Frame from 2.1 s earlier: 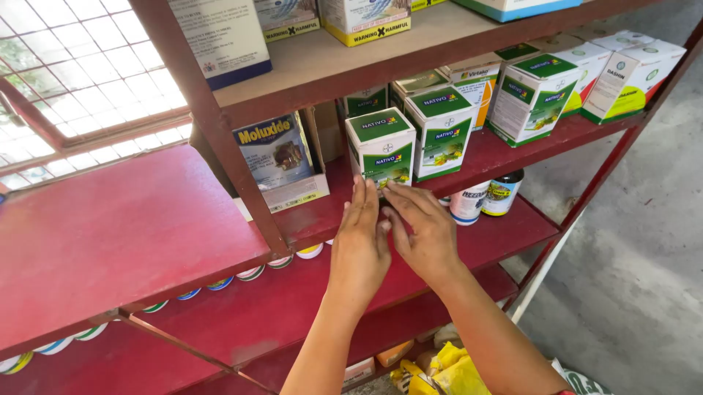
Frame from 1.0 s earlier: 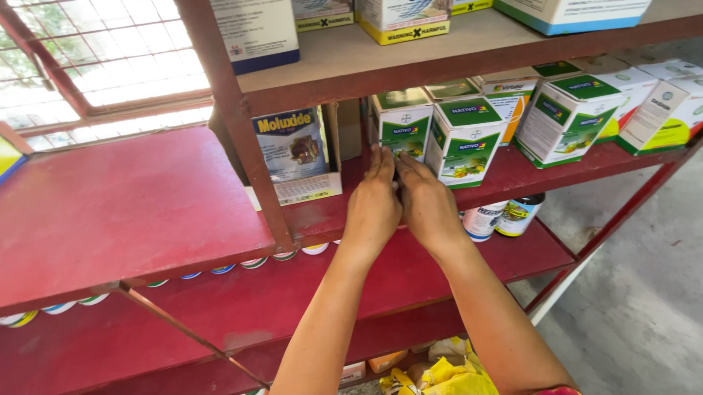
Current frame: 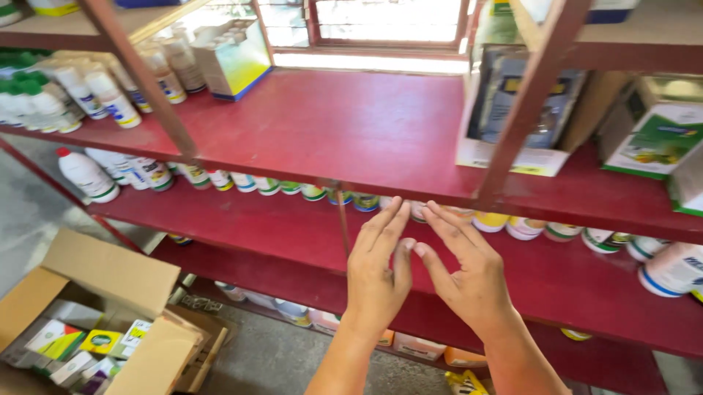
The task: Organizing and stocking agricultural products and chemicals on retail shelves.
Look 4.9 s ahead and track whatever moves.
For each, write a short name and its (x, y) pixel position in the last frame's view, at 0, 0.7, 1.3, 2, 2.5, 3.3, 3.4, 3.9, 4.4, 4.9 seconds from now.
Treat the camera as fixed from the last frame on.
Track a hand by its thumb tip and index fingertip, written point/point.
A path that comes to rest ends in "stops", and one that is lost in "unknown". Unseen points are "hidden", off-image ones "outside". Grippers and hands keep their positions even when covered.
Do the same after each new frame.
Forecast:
blue and yellow Supercartap box: (134, 338) (134, 338) (134, 338) (134, 338) (139, 345) (155, 353) (151, 348) (140, 350) (86, 304) (71, 248)
left hand: (403, 239)/(405, 204) (105, 352)/(81, 329) (46, 370)/(23, 359) (64, 357)/(55, 354) (140, 345)/(130, 354) (146, 363)/(152, 368) (142, 357)/(149, 360) (141, 368)/(145, 369) (79, 334)/(90, 325) (71, 265)/(88, 252)
right hand: (422, 246)/(427, 208) (108, 355)/(90, 321) (52, 351)/(26, 331) (86, 322)/(71, 311) (144, 351)/(150, 332) (155, 373)/(165, 339) (149, 374)/(160, 334) (136, 372)/(143, 326) (55, 301)/(67, 277) (62, 270)/(64, 227)

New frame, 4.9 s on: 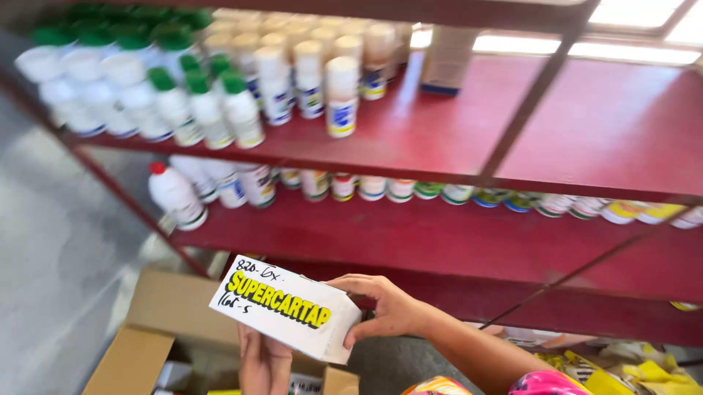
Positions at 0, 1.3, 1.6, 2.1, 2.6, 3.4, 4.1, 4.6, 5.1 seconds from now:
blue and yellow Supercartap box: (283, 307) (633, 139) (625, 142) (534, 116) (499, 98) (451, 112) (466, 114) (419, 116) (426, 113)
left hand: (251, 325)/(253, 303) (595, 153)/(558, 130) (596, 199)/(573, 166) (470, 125)/(470, 111) (439, 123)/(434, 97) (466, 121)/(428, 99) (475, 120)/(447, 105) (382, 56)/(394, 63) (400, 45)/(414, 60)
right hand: (347, 349)/(321, 287) outside (696, 179)/outside (592, 121)/(598, 93) (512, 145)/(538, 92) (504, 114)/(473, 114) (514, 116)/(485, 104) (494, 70)/(480, 68) (490, 34)/(465, 47)

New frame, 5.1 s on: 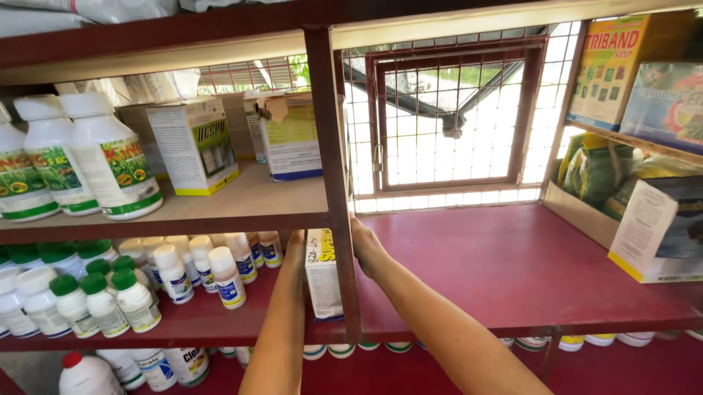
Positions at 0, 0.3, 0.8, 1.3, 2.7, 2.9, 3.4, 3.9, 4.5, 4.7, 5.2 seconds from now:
left hand: (301, 220)/(317, 228) (304, 222)/(320, 231) (310, 226)/(321, 232) (308, 253)/(312, 239) outside outside outside outside outside outside outside
right hand: (341, 213)/(330, 222) (354, 215)/(334, 227) (356, 214)/(333, 223) (362, 264)/(342, 255) outside outside outside outside outside outside outside

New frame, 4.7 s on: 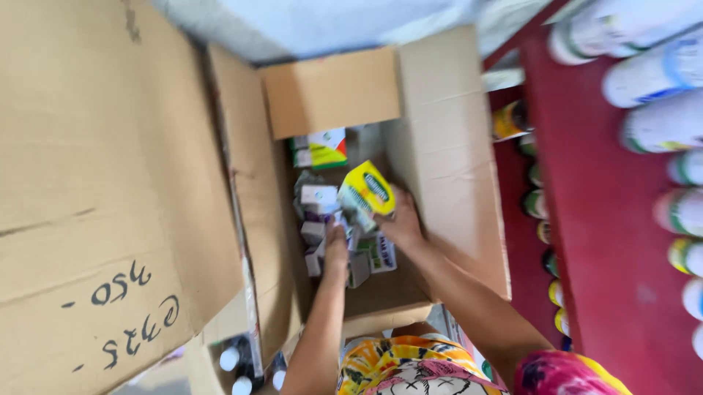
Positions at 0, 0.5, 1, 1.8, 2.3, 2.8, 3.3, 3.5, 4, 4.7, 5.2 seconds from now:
yellow Guarantee box: (368, 194) (512, 285) outside outside outside outside hidden hidden hidden hidden hidden
left hand: (339, 224)/(335, 214) (432, 239)/(443, 227) outside outside outside outside outside unknown
right hand: (373, 214)/(391, 183) (519, 362)/(607, 331) outside outside outside outside unknown

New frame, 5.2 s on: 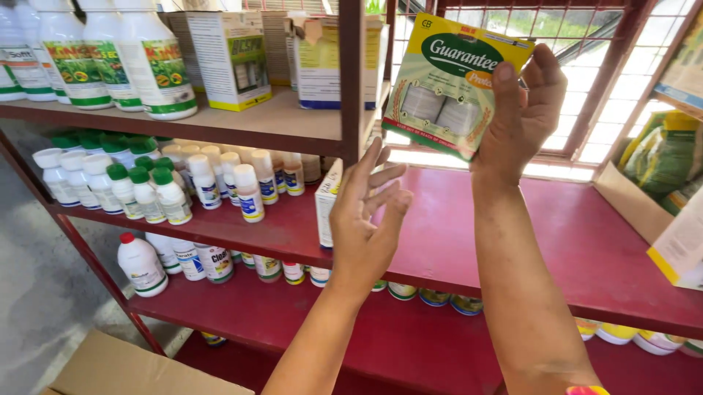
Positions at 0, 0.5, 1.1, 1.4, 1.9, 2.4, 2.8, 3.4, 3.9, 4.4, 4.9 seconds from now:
yellow Guarantee box: (456, 88) (356, 78) (337, 75) (327, 74) (322, 75) (330, 81) (328, 78) (321, 90) (317, 86) hidden hidden
left hand: (409, 193)/(378, 139) (305, 144)/(288, 107) (313, 127)/(287, 92) (313, 128)/(277, 89) (300, 105)/(270, 69) (323, 111)/(314, 87) (333, 110)/(325, 96) (327, 111)/(321, 98) (315, 113)/(309, 95) (246, 313)/(225, 290) outside
right hand: (506, 72)/(538, 47) (399, 46)/(415, 27) (373, 110)/(383, 88) (368, 103)/(370, 84) (370, 103)/(375, 89) (370, 104)/(374, 90) (362, 125)/(361, 104) (352, 136)/(366, 108) (343, 143)/(361, 109) (260, 313)/(258, 272) outside

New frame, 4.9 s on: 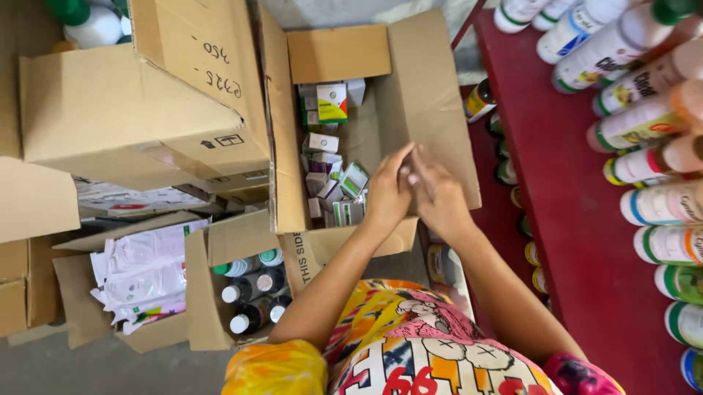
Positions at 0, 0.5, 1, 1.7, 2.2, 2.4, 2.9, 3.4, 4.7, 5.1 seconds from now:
small flat white box with green stripes: (347, 213) (347, 213) (344, 210) (348, 212) (369, 163) (389, 147) (499, 171) (571, 267) outside outside
left hand: (405, 172)/(411, 143) (351, 212)/(341, 210) (341, 210)/(328, 199) (341, 216)/(334, 205) (358, 170)/(352, 157) (377, 158)/(371, 135) (482, 180)/(480, 139) (529, 264)/(533, 233) outside unknown
right hand: (418, 176)/(419, 148) (369, 203)/(363, 185) (362, 223)/(354, 212) (364, 211)/(359, 207) (403, 168)/(387, 149) (429, 161)/(432, 136) (487, 210)/(497, 195) (590, 318)/(602, 306) unknown

